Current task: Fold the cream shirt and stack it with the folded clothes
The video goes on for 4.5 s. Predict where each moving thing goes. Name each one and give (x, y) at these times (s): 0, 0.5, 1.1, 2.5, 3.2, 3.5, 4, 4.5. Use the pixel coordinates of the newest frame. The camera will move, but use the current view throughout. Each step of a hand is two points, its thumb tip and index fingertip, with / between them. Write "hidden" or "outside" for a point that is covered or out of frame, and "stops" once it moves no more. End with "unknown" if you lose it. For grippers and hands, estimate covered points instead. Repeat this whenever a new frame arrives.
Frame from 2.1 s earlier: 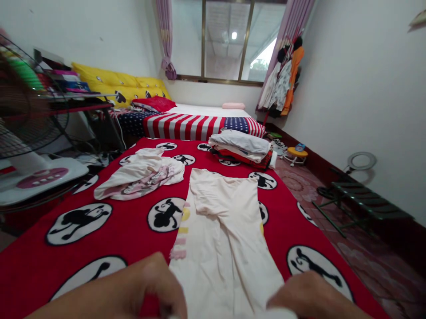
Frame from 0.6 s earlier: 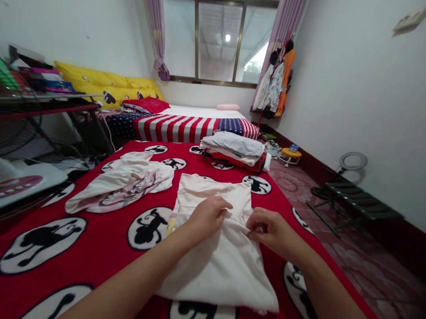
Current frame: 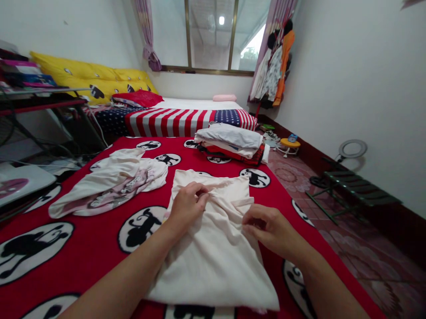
cream shirt with yellow and pink decoration: (213, 244) (215, 247) (217, 258) (213, 242) (214, 240) (214, 237) (211, 219) (207, 219)
left hand: (206, 193)/(209, 193) (224, 205)/(228, 194) (244, 222)/(233, 183) (187, 185)/(183, 185) (189, 183)/(187, 177) (192, 189)/(195, 178) (188, 188)/(184, 173) (189, 201)/(181, 181)
right hand: (249, 226)/(244, 225) (247, 205)/(246, 206) (244, 212)/(240, 207) (242, 213)/(241, 203) (244, 207)/(244, 193) (245, 203)/(242, 188) (241, 197)/(243, 183) (250, 259)/(237, 254)

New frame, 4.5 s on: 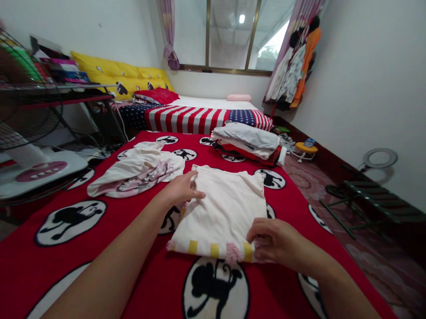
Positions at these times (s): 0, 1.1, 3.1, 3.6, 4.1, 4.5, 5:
cream shirt with yellow and pink decoration: (223, 213) (223, 215) hidden hidden (248, 136) stops
left hand: (205, 194)/(198, 175) (204, 178)/(203, 167) (180, 164)/(189, 167) (183, 167)/(191, 168) (187, 167)/(193, 169) (189, 174)/(195, 173) (160, 165)/(158, 156)
right hand: (264, 254)/(252, 247) (254, 186)/(251, 176) unknown

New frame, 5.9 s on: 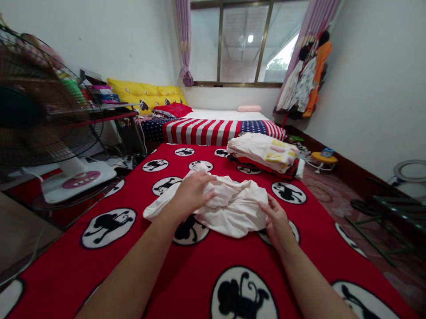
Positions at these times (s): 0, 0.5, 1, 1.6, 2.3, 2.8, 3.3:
white shirt with pink cartoon print: (216, 203) (214, 202) (226, 191) (234, 196) (234, 193) (214, 188) (227, 195)
left hand: (216, 195)/(220, 180) (201, 189)/(207, 182) (179, 158)/(182, 156) (203, 191)/(199, 186) (196, 165)/(193, 168) (161, 148)/(155, 142) (187, 162)/(186, 153)
right hand: (260, 200)/(262, 190) (239, 214)/(255, 186) (288, 197)/(295, 190) (264, 203)/(265, 193) (273, 199)/(276, 203) (252, 212)/(255, 203) (262, 205)/(256, 201)

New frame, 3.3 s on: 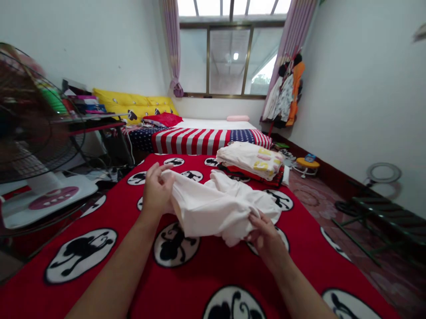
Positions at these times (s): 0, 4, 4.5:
white shirt with pink cartoon print: (216, 206) (230, 239) (233, 233)
left hand: (174, 176)/(173, 166) (175, 177)/(176, 177) (182, 211)/(180, 196)
right hand: (250, 216)/(244, 212) (226, 295)/(219, 290) (246, 230)/(241, 227)

